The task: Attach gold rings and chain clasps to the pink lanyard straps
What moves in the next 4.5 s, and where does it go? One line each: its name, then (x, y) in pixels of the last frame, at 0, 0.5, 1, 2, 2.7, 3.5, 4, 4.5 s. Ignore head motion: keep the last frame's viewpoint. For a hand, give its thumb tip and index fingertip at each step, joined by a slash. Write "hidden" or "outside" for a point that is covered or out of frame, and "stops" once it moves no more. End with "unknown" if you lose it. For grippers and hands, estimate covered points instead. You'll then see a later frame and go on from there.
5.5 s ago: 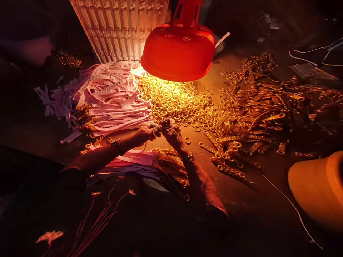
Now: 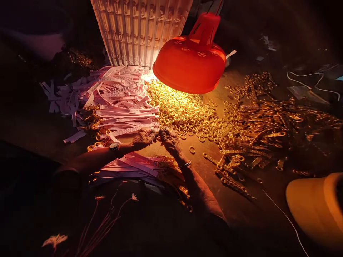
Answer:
pink lanyard strap: (150, 132) (151, 131) (151, 128) (154, 133) (146, 141) (116, 160) (140, 158) hidden
gold chain clasp: (160, 134) (160, 134) (157, 135) (162, 137) (156, 145) (150, 170) (177, 165) hidden
gold ring: (161, 132) (161, 132) (171, 133) (163, 134) hidden hidden hidden hidden
left hand: (159, 136)/(157, 139) (157, 136)/(154, 137) (157, 129)/(157, 133) (160, 132)/(157, 135) (155, 142)/(148, 147) (152, 174)/(143, 176) unknown
right hand: (160, 130)/(159, 136) (158, 132)/(159, 133) (171, 123)/(173, 123) (162, 126)/(162, 133) (150, 152)/(154, 147) (142, 175)/(148, 176) (154, 166)/(158, 164) (204, 151)/(203, 149)

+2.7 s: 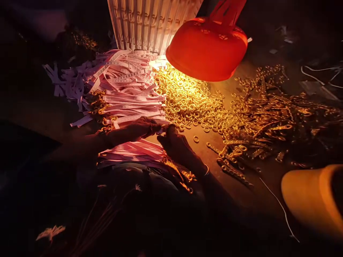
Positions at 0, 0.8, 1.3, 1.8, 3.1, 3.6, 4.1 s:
pink lanyard strap: (155, 126) (126, 142) (148, 143) hidden hidden hidden hidden
pink lanyard strap: hidden hidden hidden hidden (154, 121) (145, 117) (149, 115)
gold chain clasp: (165, 131) (158, 153) (184, 151) hidden hidden hidden hidden
gold chain clasp: hidden hidden hidden (219, 144) (163, 119) (155, 115) (156, 119)
gold ring: hidden hidden hidden hidden hidden (180, 86) (185, 100)
left hand: (165, 126)/(157, 132) (162, 156)/(152, 158) unknown
right hand: (158, 136)/(162, 133) (150, 158)/(156, 160) (161, 150)/(165, 149) (209, 141)/(208, 139) (161, 117)/(159, 116) (176, 89)/(173, 88) (182, 96)/(178, 100)

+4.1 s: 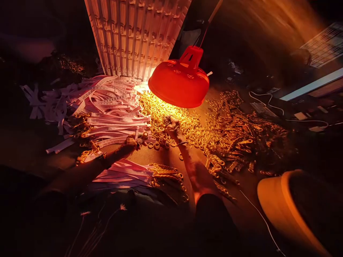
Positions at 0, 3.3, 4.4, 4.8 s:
pink lanyard strap: (134, 138) (143, 144) (147, 143) (132, 159)
gold chain clasp: (141, 141) (155, 145) (153, 144) (153, 141)
gold ring: (167, 121) (158, 143) (154, 143) (152, 141)
left hand: (147, 140)/(146, 142) (147, 142)/(143, 154) (155, 145)/(149, 148) (155, 141)/(149, 147)
right hand: (164, 118)/(162, 121) (159, 139)/(159, 144) (155, 144)/(154, 144) (151, 145)/(154, 144)

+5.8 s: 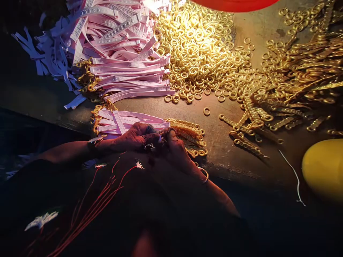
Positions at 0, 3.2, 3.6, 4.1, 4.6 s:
pink lanyard strap: hidden (136, 103) (136, 103) (139, 101) (144, 98)
gold chain clasp: hidden (167, 91) (157, 101) (164, 98) (173, 93)
left hand: (161, 138)/(157, 141) (163, 105)/(165, 101) (163, 104)/(160, 103) unknown
right hand: (156, 141)/(159, 138) (167, 84)/(167, 88) unknown

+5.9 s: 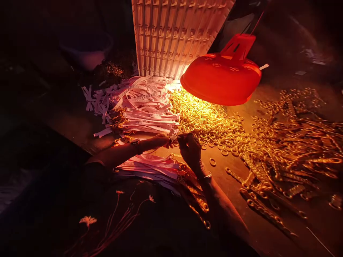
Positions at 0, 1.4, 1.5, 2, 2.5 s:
pink lanyard strap: (170, 134) (174, 139) (174, 139) (157, 144) (137, 158)
gold chain clasp: (177, 138) (183, 141) (182, 141) (181, 154) (175, 172)
left hand: (171, 141)/(172, 145) (182, 144)/(179, 143) (182, 144)/(178, 144) (179, 152)/(172, 154) (174, 177)/(168, 179)

